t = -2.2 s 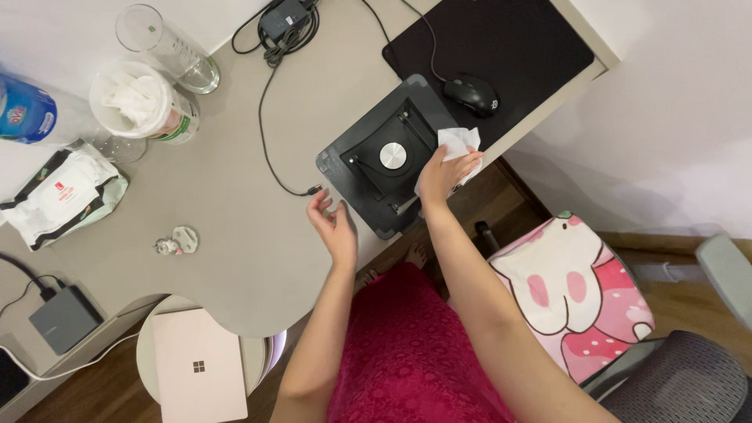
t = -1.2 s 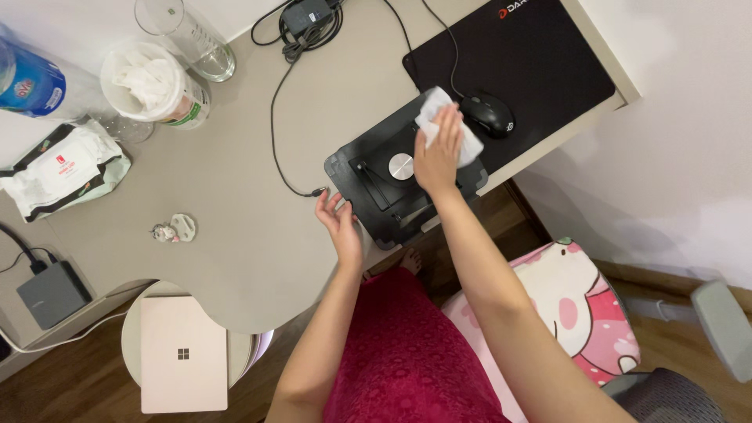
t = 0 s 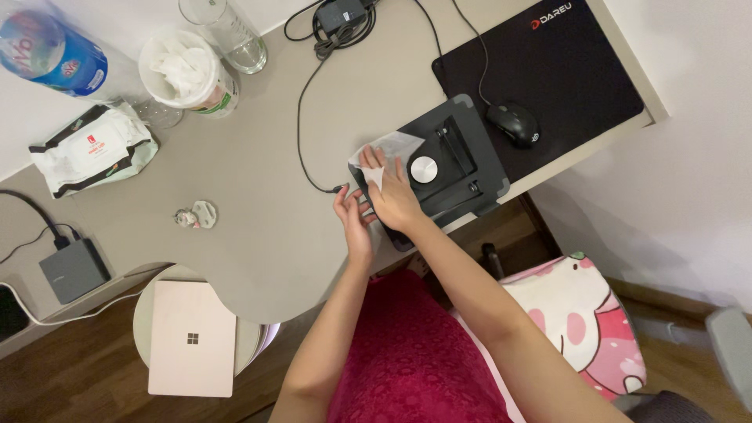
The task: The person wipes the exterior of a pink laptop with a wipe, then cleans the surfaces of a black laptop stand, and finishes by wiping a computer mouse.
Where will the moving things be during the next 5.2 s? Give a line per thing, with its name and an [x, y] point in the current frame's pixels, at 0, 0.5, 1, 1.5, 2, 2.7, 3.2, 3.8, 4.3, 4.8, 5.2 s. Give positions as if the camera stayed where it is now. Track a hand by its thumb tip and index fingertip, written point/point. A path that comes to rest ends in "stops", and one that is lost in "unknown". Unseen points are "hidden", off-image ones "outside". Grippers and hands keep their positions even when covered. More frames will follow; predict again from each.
white wet wipe: [385, 155] [422, 161] [447, 142] [423, 161] [421, 154] [415, 153] [407, 147] [400, 147] [400, 144] [399, 151] [408, 162]
left hand: [348, 200]/[345, 186] [345, 200]/[348, 188] [344, 200]/[348, 190] [346, 201]/[349, 190] [346, 201]/[352, 189] [348, 201]/[353, 190] [348, 200]/[355, 189] [349, 200]/[356, 189] [347, 200]/[357, 189] [355, 197]/[358, 182] [353, 181]/[373, 158]
right hand: [373, 183]/[366, 152] [460, 156]/[441, 145] [442, 158]/[444, 153] [408, 190]/[395, 165] [405, 178]/[406, 144] [401, 172]/[403, 144] [401, 170]/[398, 147] [400, 168]/[387, 147] [403, 169]/[391, 146] [415, 174]/[392, 157] [446, 183]/[428, 161]

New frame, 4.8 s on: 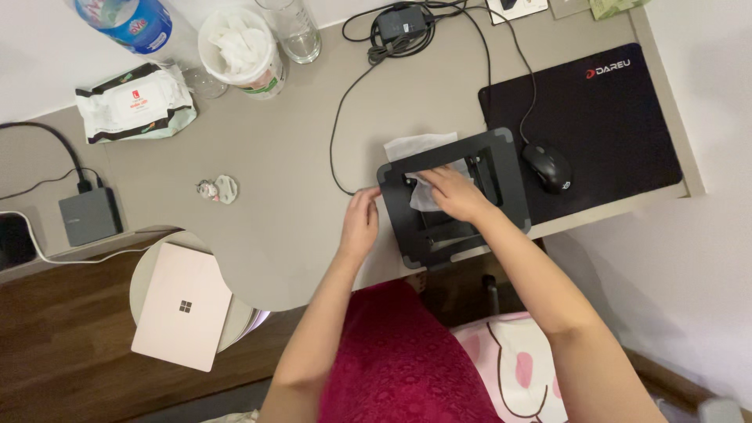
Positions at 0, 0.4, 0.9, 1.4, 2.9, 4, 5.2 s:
black laptop stand: [452, 195] [450, 196] [446, 194] [441, 192] [439, 191] stops
white wet wipe: [425, 168] [432, 180] [422, 177] [415, 176] [400, 175] [398, 181] [401, 197]
left hand: [372, 204]/[378, 190] [375, 187]/[398, 169] [367, 215]/[384, 203] [366, 223]/[382, 209] [384, 216]/[391, 180] [389, 233]/[398, 212] [391, 238]/[400, 217]
right hand: [436, 193]/[417, 172] [466, 209]/[453, 184] [464, 223]/[455, 198] [462, 231]/[455, 207] [407, 172]/[393, 153] [402, 169]/[397, 153] [418, 215]/[420, 205]

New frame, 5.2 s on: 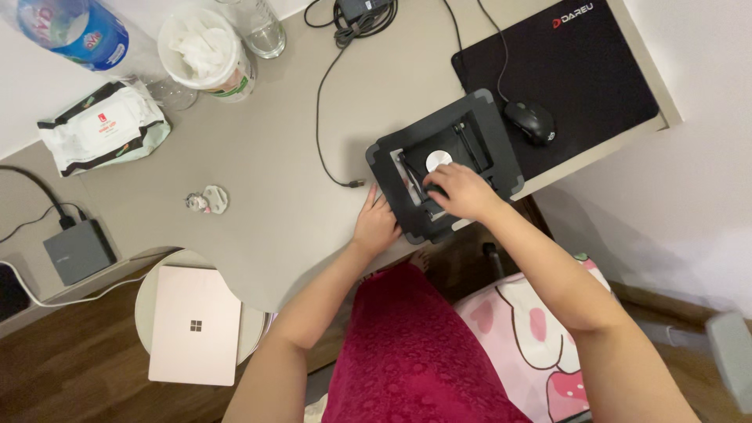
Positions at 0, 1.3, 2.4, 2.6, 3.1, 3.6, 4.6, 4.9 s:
white wet wipe: [407, 180] [406, 177] [409, 179] [410, 181] [413, 181] [433, 206] [437, 204] [436, 185]
left hand: [403, 222]/[408, 201] [403, 229]/[405, 205] [402, 231]/[410, 210] [400, 222]/[406, 191] [394, 207]/[402, 174] [399, 228]/[401, 211] [383, 235]/[392, 206] [384, 234]/[394, 205]
right hand: [429, 194]/[429, 184] [430, 212]/[438, 200] [471, 197]/[467, 194] [473, 252]/[468, 249] [407, 262]/[419, 239] [401, 238]/[411, 215] [426, 238]/[429, 212] [429, 227]/[438, 199]

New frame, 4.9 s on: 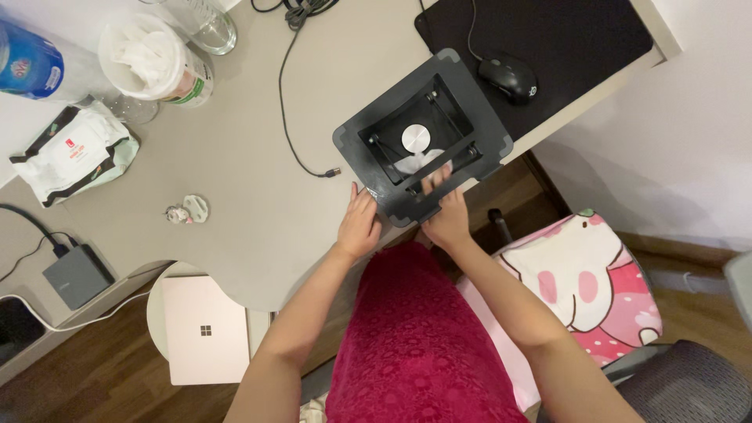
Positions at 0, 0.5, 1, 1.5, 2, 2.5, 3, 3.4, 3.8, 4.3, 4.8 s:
black laptop stand: [419, 139] [417, 140] [417, 139] [415, 140] [413, 140] [413, 141] [393, 151] stops
white wet wipe: [419, 163] [412, 175] [392, 152] [452, 163] [419, 159] [426, 161] [419, 178] [424, 145] [426, 128] [413, 169] [409, 173]
left hand: [373, 222]/[379, 191] [371, 217]/[374, 189] [369, 216]/[373, 195] [367, 218]/[372, 195] [360, 193]/[364, 180] [358, 180]/[366, 168] [328, 175]/[343, 169] [330, 172]/[343, 165] [332, 173]/[344, 165] [329, 173]/[342, 165] [336, 190]/[349, 179]
right hand: [418, 208]/[424, 178] [416, 215]/[416, 190] [397, 197]/[390, 162] [443, 199]/[443, 172] [427, 200]/[425, 173] [438, 197]/[434, 168] [444, 204]/[432, 178] [456, 169]/[439, 141] [445, 151]/[430, 127] [432, 203]/[413, 182] [427, 204]/[412, 181]

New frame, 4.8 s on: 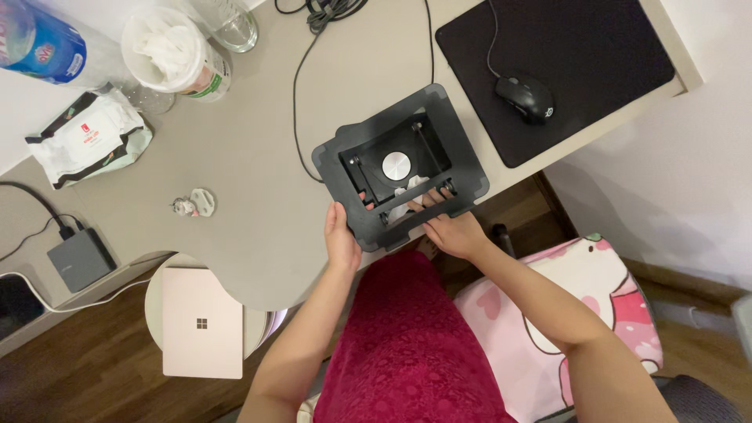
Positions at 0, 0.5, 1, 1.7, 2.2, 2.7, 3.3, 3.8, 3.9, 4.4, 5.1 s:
white wet wipe: [410, 192] [418, 159] [416, 152] [381, 178] [429, 177] [410, 153] [432, 193] [445, 215] [450, 215] [450, 198] [448, 183]
left hand: [336, 202]/[350, 191] [350, 218]/[360, 203] [350, 220]/[361, 204] [353, 217]/[362, 201] [353, 217]/[363, 202] [353, 217]/[361, 201] [350, 219]/[360, 203] [350, 220]/[360, 205] [350, 221]/[360, 205] [351, 221]/[361, 205] [345, 215]/[353, 202]
right hand: [426, 225]/[412, 200] [413, 201]/[426, 160] [414, 195]/[424, 157] [395, 218]/[384, 189] [436, 215]/[438, 184] [419, 182]/[418, 150] [439, 214]/[436, 201] [450, 209]/[452, 205] [454, 213]/[458, 205] [451, 216]/[446, 210] [460, 217]/[452, 195]

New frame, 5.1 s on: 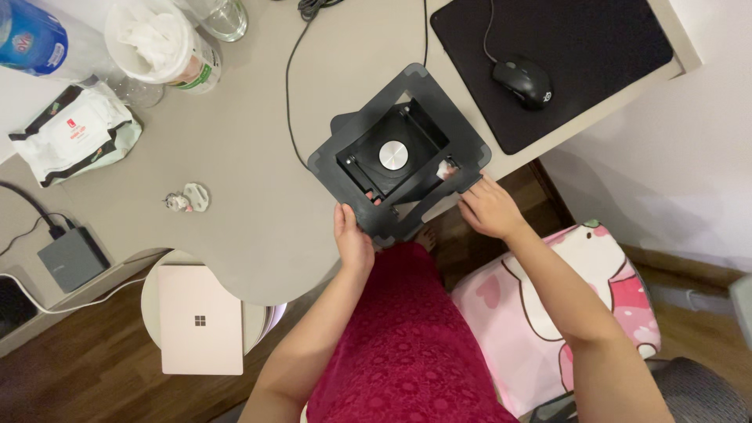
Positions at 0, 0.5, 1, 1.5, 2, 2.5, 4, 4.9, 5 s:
white wet wipe: [447, 170] [442, 149] [427, 114] [430, 134] [425, 136] [422, 119] [437, 126] stops
left hand: [343, 205]/[351, 192] [335, 194]/[348, 185] [336, 191]/[349, 182] [337, 188]/[349, 178] [338, 187]/[352, 179] [339, 187]/[352, 179] [333, 157]/[347, 152] [331, 141]/[345, 137] [331, 142]/[345, 137]
right hand: [460, 204]/[451, 182] [471, 187]/[452, 168] [456, 144]/[430, 120] [457, 171]/[438, 137] [453, 163]/[426, 138] [454, 140]/[428, 113] [473, 132]/[445, 120] [471, 133]/[458, 123] [475, 132]/[460, 123]

